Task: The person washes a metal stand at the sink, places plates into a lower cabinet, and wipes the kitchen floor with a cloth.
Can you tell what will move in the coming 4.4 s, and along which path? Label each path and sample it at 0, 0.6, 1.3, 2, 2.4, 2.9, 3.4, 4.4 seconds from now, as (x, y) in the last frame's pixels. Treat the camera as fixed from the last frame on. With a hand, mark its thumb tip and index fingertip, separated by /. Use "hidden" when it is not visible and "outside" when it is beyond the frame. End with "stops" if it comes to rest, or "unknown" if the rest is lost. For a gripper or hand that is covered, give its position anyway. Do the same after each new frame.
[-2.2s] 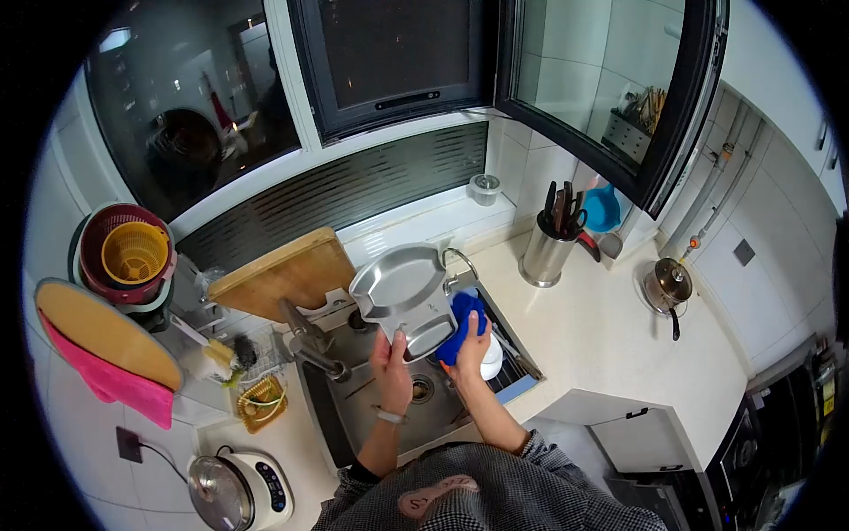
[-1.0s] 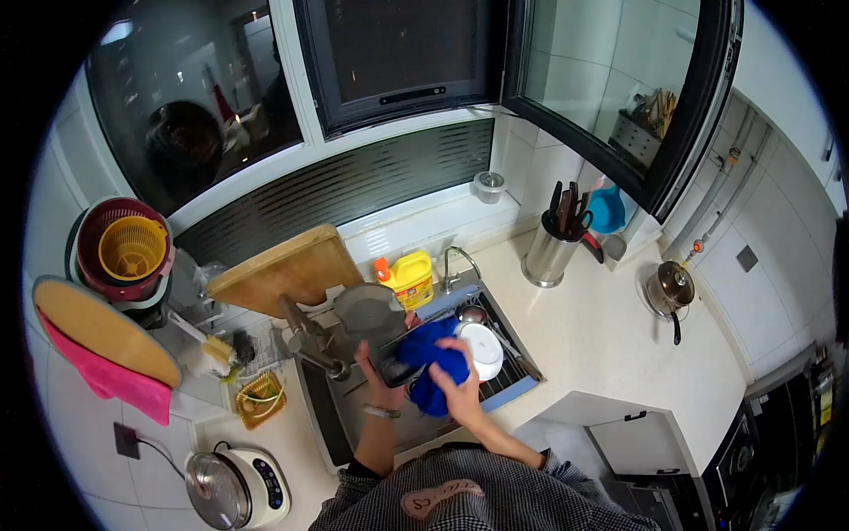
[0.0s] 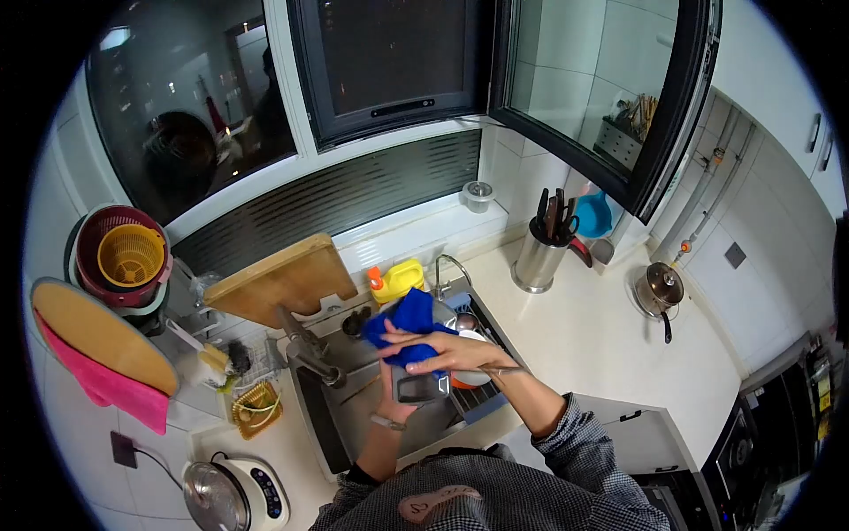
metal lid stand: (417, 369) (470, 357) (653, 377) (718, 375) (720, 364) stops
blue cloth: (409, 327) (517, 359) (675, 435) (715, 482) (728, 461) (712, 426) (614, 374) (592, 367)
steel ladle: (474, 327) hidden hidden hidden hidden hidden hidden (491, 319)
left hand: (392, 348)/(424, 336) (434, 354)/(490, 342) (649, 377)/(649, 371) (721, 375)/(719, 374) (722, 370)/(721, 371) (692, 388)/(691, 388) (572, 420)/(571, 414) (415, 429)/(415, 423)
right hand: (412, 374)/(385, 358) (510, 369)/(497, 365) (700, 431)/(686, 422) (730, 484)/(726, 476) (743, 461)/(736, 456) (707, 428)/(715, 422) (622, 392)/(620, 377) (533, 355)/(532, 342)

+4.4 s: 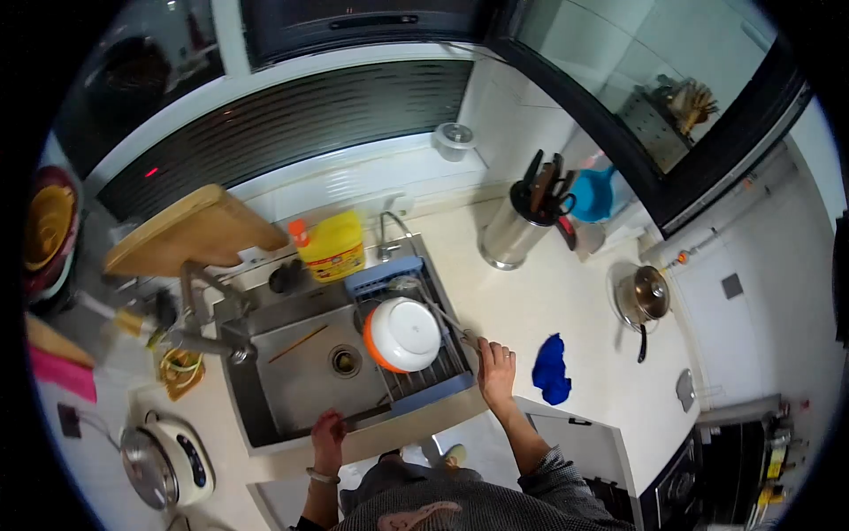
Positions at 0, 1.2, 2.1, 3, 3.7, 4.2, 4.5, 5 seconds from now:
steel ladle: (435, 308) (600, 242) (601, 229) (593, 226) stops
orange and white plate with horse motif: (375, 345) (375, 345) (375, 345) (370, 334) (448, 338) (592, 343) (604, 353) (605, 348)
white floral plate: (405, 333) (405, 333) (405, 333) (404, 334) (464, 381) (565, 354) (578, 359) (578, 355)
left hand: (332, 419)/(333, 412) (359, 420)/(351, 406) (356, 420)/(351, 409) (400, 340)/(366, 340) (449, 375)/(457, 370) (374, 413)/(359, 400) (368, 416)/(359, 406) (374, 420)/(368, 411)
right hand: (481, 357)/(483, 342) (632, 170)/(633, 172) (623, 191)/(637, 192) (549, 303)/(543, 293) (483, 346)/(478, 345) (590, 370)/(587, 364) (597, 378)/(596, 374) (598, 379)/(602, 380)

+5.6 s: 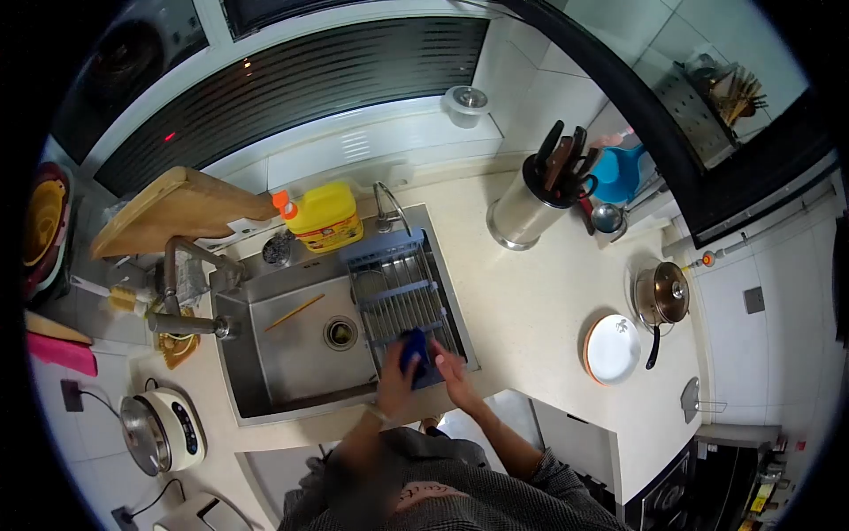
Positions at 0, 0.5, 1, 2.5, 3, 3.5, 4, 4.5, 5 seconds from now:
blue cloth: (414, 352) (394, 298) (415, 264) (469, 352) (375, 378) (522, 354) (523, 353) stops
orange and white plate with horse motif: (613, 348) (613, 348) (613, 348) (613, 348) (613, 348) (611, 349) (610, 349) (605, 385) outside
white floral plate: (588, 354) (588, 354) (588, 354) (588, 354) (588, 354) (583, 351) (578, 347) (574, 375) (506, 501)
left hand: (416, 356)/(404, 337) (392, 326)/(399, 309) (408, 280)/(415, 264) (463, 373)/(473, 368) (371, 399)/(375, 384) (450, 421)/(450, 407) (436, 437)/(438, 428) (488, 429)/(490, 420) (519, 359)/(525, 335)
right hand: (443, 357)/(433, 342) (437, 377)/(435, 355) (437, 378)/(435, 355) (481, 396)/(478, 386) (477, 410)/(473, 402) (564, 354)/(568, 354) (604, 379)/(596, 380) (590, 409)/(587, 407) outside

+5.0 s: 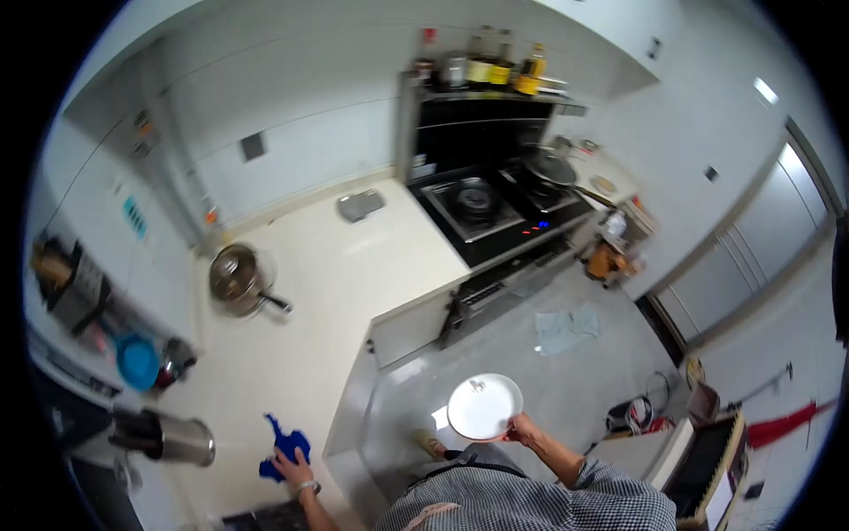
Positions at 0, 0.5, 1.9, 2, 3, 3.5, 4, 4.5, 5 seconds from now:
blue cloth: (285, 450) (432, 402) (635, 257) (635, 253) (612, 230) hidden hidden hidden (606, 252)
orange and white plate with horse motif: (484, 406) (595, 430) (680, 335) (683, 325) (658, 243) (640, 225) (602, 230) (594, 220) (601, 233)
white floral plate: (453, 431) (567, 434) (666, 342) (669, 333) (644, 253) (626, 234) (610, 233) (594, 233) (603, 235)
grey cabinet door: hidden (584, 232) (584, 232) (584, 232) (595, 226) (601, 252) (589, 250) stops
left hand: (295, 450)/(273, 447) (424, 396)/(411, 393) (635, 256)/(630, 252) (634, 250)/(630, 245) (609, 227)/(601, 220) (627, 277)/(621, 272) (611, 278)/(606, 274) (605, 273)/(601, 270) (604, 247)/(600, 249)
right hand: (506, 421)/(502, 418) (591, 451)/(582, 449) (675, 347)/(669, 347) (678, 341)/(673, 341) (668, 255)/(666, 260) (650, 238)/(645, 238) (609, 239)/(605, 238) (601, 229)/(598, 227) (609, 241)/(605, 238)

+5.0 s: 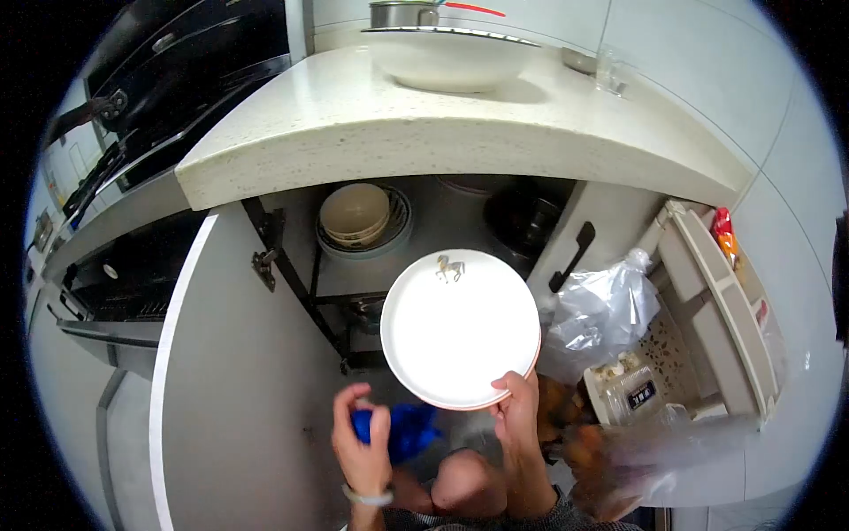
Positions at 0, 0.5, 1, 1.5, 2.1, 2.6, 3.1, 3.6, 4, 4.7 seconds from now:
blue cloth: (398, 430) (401, 439) (391, 435) (419, 451) (419, 454) (390, 441) (429, 427) (432, 425) (432, 446) (436, 449)
orange and white plate with horse motif: (460, 328) (445, 359) (396, 357) (391, 373) (383, 377) (376, 376) (411, 288) (374, 344) (369, 376) (430, 372)
white floral plate: (475, 341) (531, 366) (515, 356) (472, 375) (460, 377) (441, 373) (458, 260) (441, 327) (433, 352) (450, 185)
left hand: (382, 406)/(372, 401) (387, 380)/(384, 378) (362, 381)/(361, 380) (393, 394)/(400, 395) (378, 401)/(395, 401) (392, 403)/(381, 394) (409, 401)/(412, 398) (404, 392)/(403, 365) (414, 412)/(411, 388) (428, 420)/(421, 401)
right hand: (501, 379)/(501, 355) (532, 375)/(529, 358) (580, 388)/(586, 366) (532, 382)/(533, 378) (514, 380)/(512, 357) (492, 381)/(483, 377) (487, 306)/(475, 296) (488, 350)/(478, 336) (491, 356)/(495, 331) (474, 135)/(461, 139)

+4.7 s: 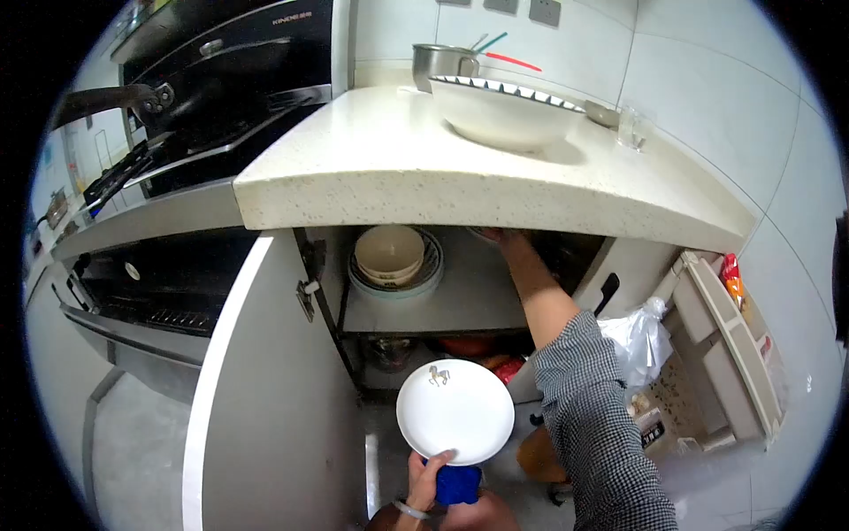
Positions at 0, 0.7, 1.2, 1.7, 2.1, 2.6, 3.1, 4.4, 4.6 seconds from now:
blue cloth: (458, 485) (451, 479) (445, 481) (448, 476) (444, 474) (454, 479) (438, 492) (547, 400) (637, 430)
orange and white plate with horse motif: (455, 412) (445, 407) (439, 405) (483, 238) (495, 235) (512, 231) stops
grey cabinet door: (275, 392) (275, 392) (275, 392) (275, 392) (275, 392) (275, 392) (275, 392) (279, 444) (346, 450)
left hand: (452, 456)/(445, 439) (441, 452)/(441, 445) (433, 459)/(423, 436) (428, 450)/(439, 432) (419, 446)/(434, 433) (434, 448)/(447, 439) (387, 476)/(407, 447) outside outside
right hand: (509, 187)/(495, 189) (494, 186)/(486, 195) (471, 371)/(466, 371) (510, 231)/(504, 231) (491, 193)/(488, 192) (457, 268)/(464, 255) (338, 496)/(328, 468) (588, 391)/(594, 363) (681, 437)/(689, 404)

